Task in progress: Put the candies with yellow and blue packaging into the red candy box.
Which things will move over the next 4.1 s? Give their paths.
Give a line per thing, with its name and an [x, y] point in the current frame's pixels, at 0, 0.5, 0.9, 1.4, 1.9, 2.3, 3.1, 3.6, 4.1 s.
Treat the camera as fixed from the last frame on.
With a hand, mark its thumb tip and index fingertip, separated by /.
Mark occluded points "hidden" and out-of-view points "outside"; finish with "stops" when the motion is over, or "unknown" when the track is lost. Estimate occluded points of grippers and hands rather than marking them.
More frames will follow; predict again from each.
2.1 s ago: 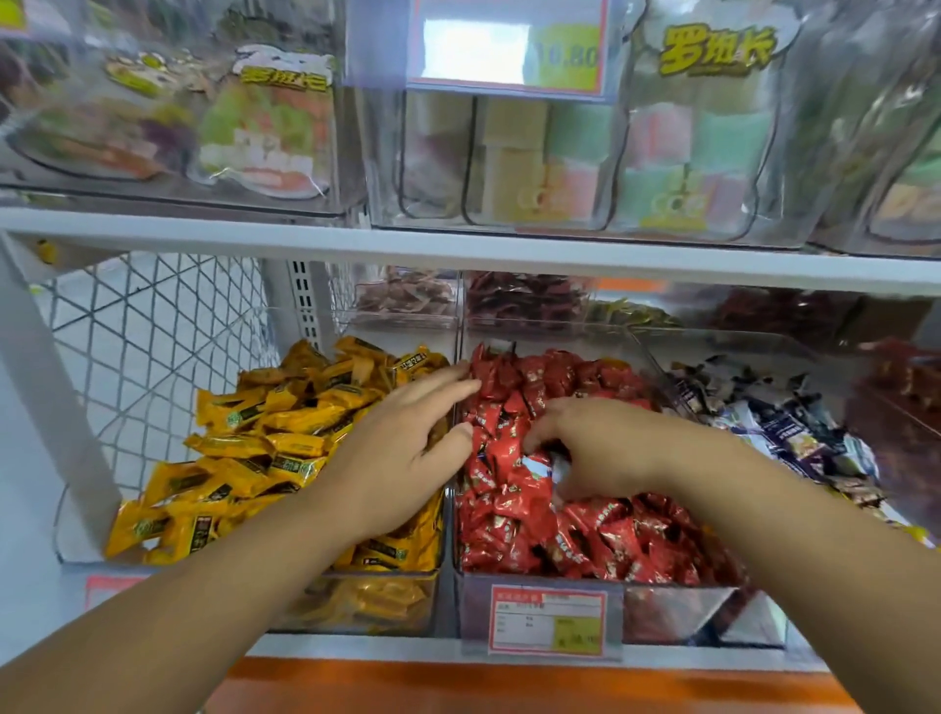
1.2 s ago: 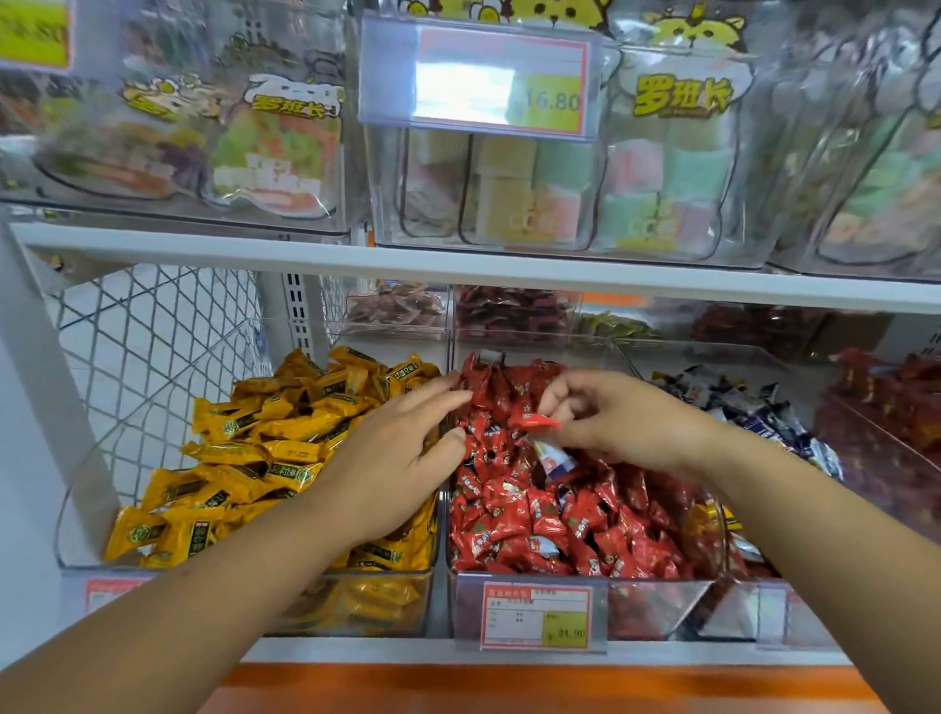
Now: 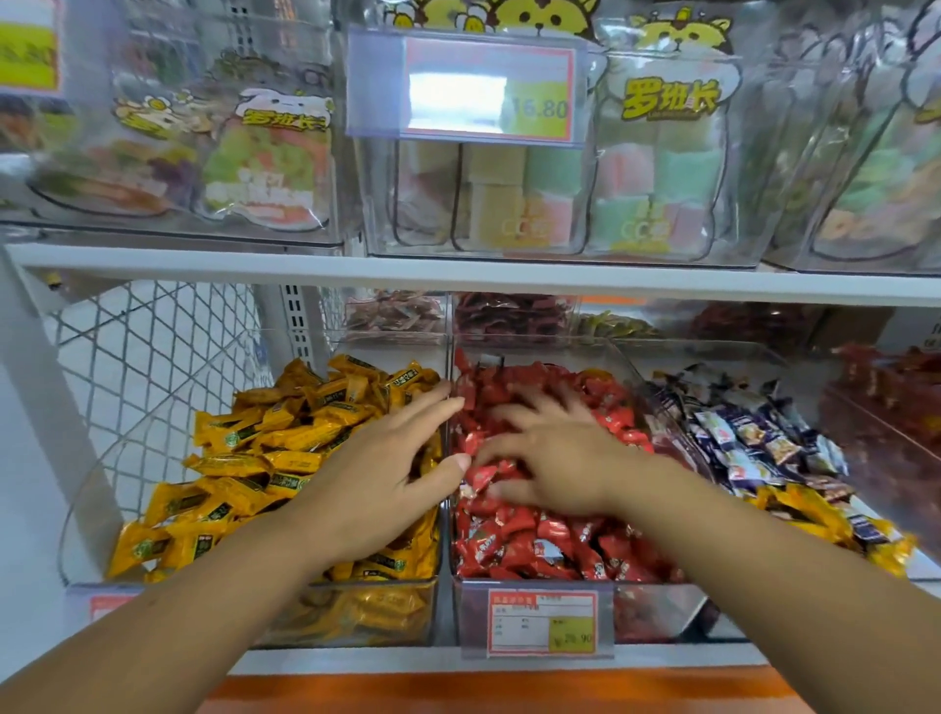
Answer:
blue and white wrapped candy: [559, 464] [559, 464] [506, 473] [512, 419] [496, 452] [492, 460] hidden hidden hidden
small bunch of blue and white candies: hidden hidden hidden hidden hidden hidden hidden [552, 434] [548, 482]
right hand: [485, 490]/[467, 457] [504, 474]/[482, 445] [511, 497]/[499, 452] [509, 424]/[507, 410] [505, 401]/[513, 399] [482, 465]/[492, 447] [573, 465]/[546, 436] [543, 433]/[525, 430] [525, 507]/[510, 479]

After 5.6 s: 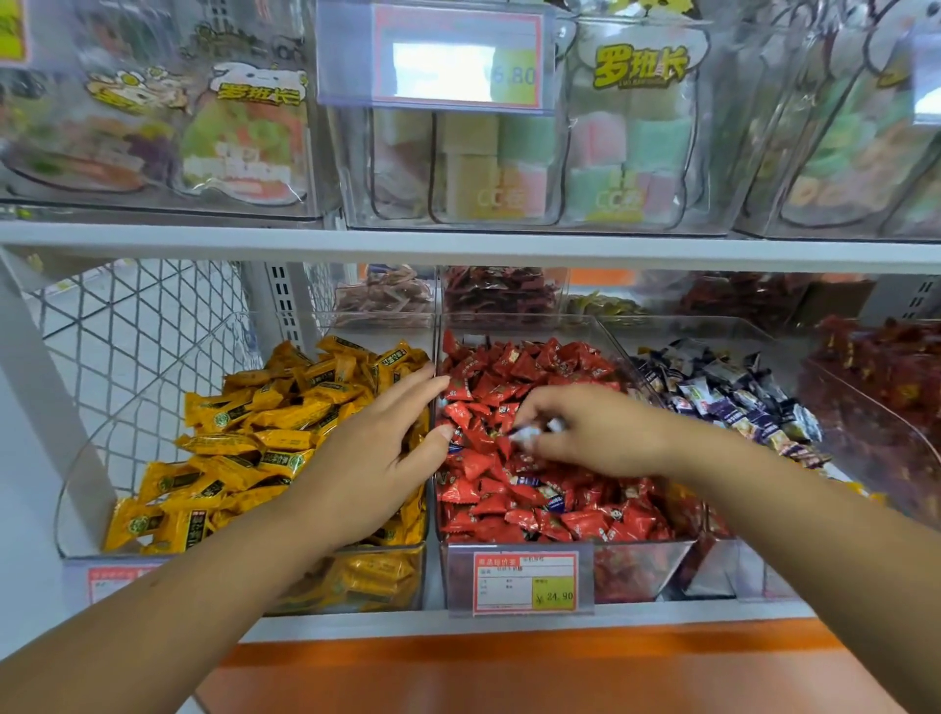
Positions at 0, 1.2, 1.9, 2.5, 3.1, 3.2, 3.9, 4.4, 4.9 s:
small bunch of blue and white candies: [532, 433] [525, 501] [566, 418] hidden hidden hidden hidden hidden hidden
blue and white wrapped candy: hidden hidden hidden hidden [511, 514] hidden hidden hidden [535, 427]
right hand: [517, 442]/[512, 433] [512, 531]/[526, 507] [540, 446]/[551, 424] [538, 454]/[515, 433] [536, 449]/[529, 410] [487, 423]/[484, 418] [464, 511]/[445, 460] [470, 488]/[459, 456] [492, 468]/[509, 459]

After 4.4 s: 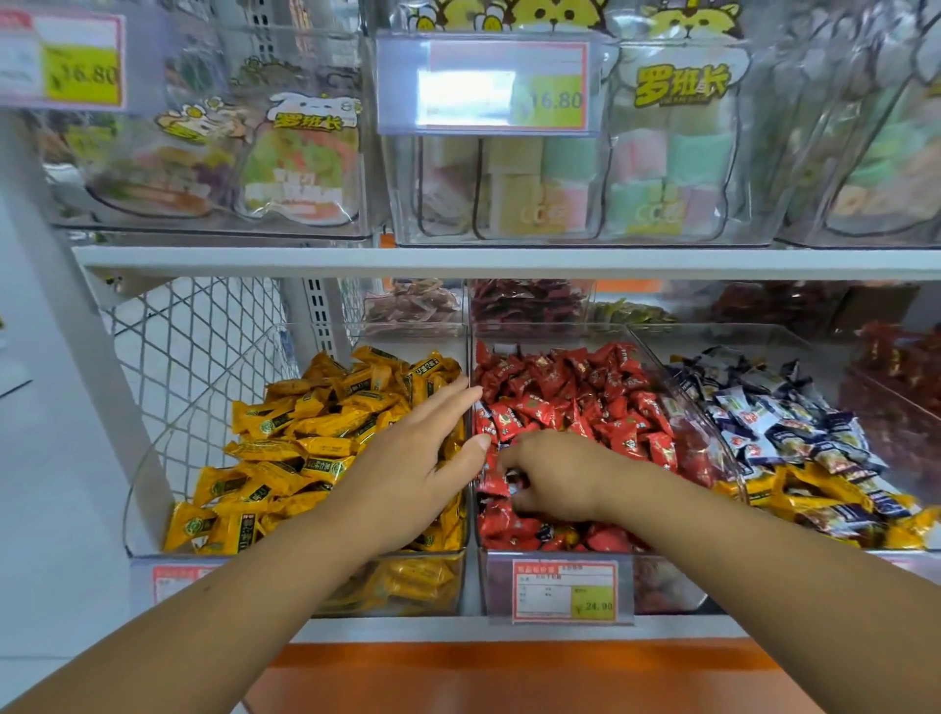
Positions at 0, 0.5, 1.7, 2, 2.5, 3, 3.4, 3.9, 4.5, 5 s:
blue and white wrapped candy: hidden [572, 437] [545, 397] hidden hidden hidden hidden hidden hidden hidden
blue and white wrapped candy: [504, 457] [504, 457] [504, 457] [505, 457] [496, 400] [514, 392] [738, 324] hidden hidden hidden
yellow wrapped candy: hidden hidden hidden hidden hidden hidden [570, 457] [551, 418] [530, 376] hidden
right hand: [505, 496]/[493, 464] [529, 477]/[545, 468] [531, 409]/[516, 406] [488, 481]/[499, 451] [485, 410]/[482, 390] [483, 403]/[484, 395] [658, 329]/[650, 333] [555, 450]/[550, 452] [553, 349]/[541, 335] [535, 415]/[524, 411]

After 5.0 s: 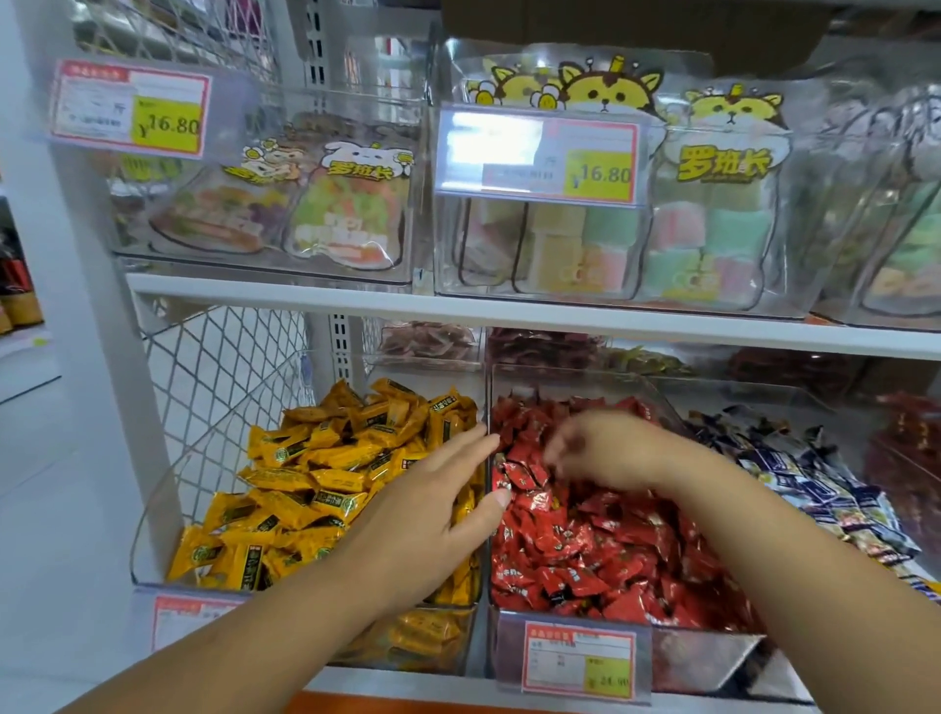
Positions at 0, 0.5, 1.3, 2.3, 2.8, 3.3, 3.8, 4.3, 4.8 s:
blue and white wrapped candy: hidden hidden [564, 501] [562, 463] [730, 419] hidden hidden hidden hidden
right hand: [553, 464]/[542, 458] [551, 499]/[544, 482] [553, 479]/[545, 464] [554, 468]/[550, 478] [703, 423]/[699, 413] [521, 511]/[495, 480] [638, 407]/[622, 408] [569, 475]/[573, 462] [547, 444]/[534, 428]

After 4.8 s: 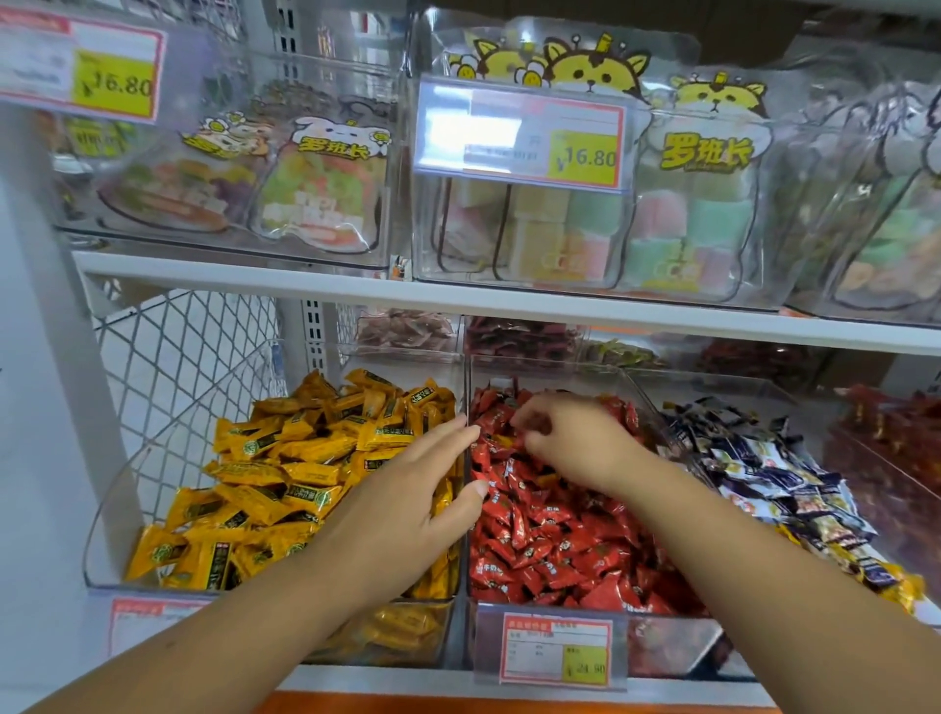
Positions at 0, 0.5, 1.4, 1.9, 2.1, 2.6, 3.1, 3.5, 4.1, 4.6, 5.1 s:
yellow wrapped candy: [557, 453] [573, 432] [509, 423] [421, 367] hidden hidden hidden hidden hidden hidden hidden
blue and white wrapped candy: hidden hidden hidden hidden hidden [504, 385] [504, 385] [504, 385] [532, 404] [556, 420] [623, 415]
right hand: [524, 434]/[511, 419] [526, 398]/[556, 397] [529, 396]/[540, 410] [443, 351]/[432, 350] [438, 375]/[419, 355] [553, 476]/[521, 437] [481, 444]/[472, 416] [485, 436]/[477, 428] [508, 423]/[492, 399] [559, 430]/[542, 422] [631, 420]/[605, 414]

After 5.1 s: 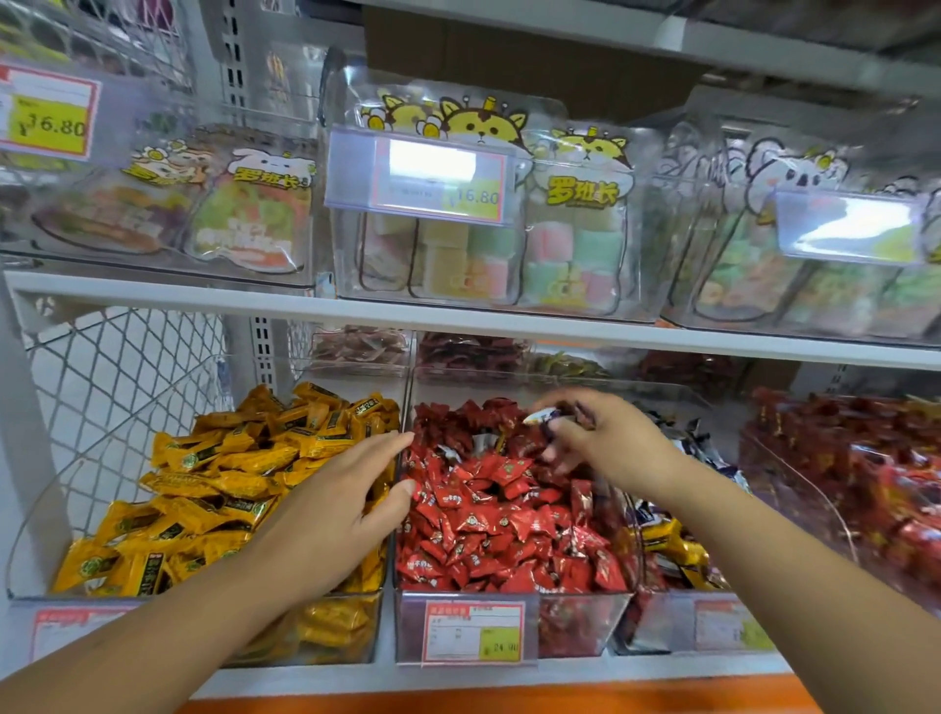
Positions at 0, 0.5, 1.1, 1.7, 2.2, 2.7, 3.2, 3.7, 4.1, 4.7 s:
blue and white wrapped candy: [484, 442] [484, 442] [445, 453] [473, 442] [477, 442] [505, 425] [563, 390] hidden hidden hidden
blue and white wrapped candy: hidden hidden hidden hidden hidden hidden [496, 453] [541, 412] [577, 379] hidden
right hand: [552, 422]/[528, 417] [584, 398]/[581, 380] [444, 455]/[429, 444] [464, 452]/[477, 434] [478, 446]/[470, 429] [503, 427]/[503, 399] [558, 394]/[556, 366] [491, 453]/[482, 431] [557, 376]/[542, 363] [514, 399]/[500, 394]

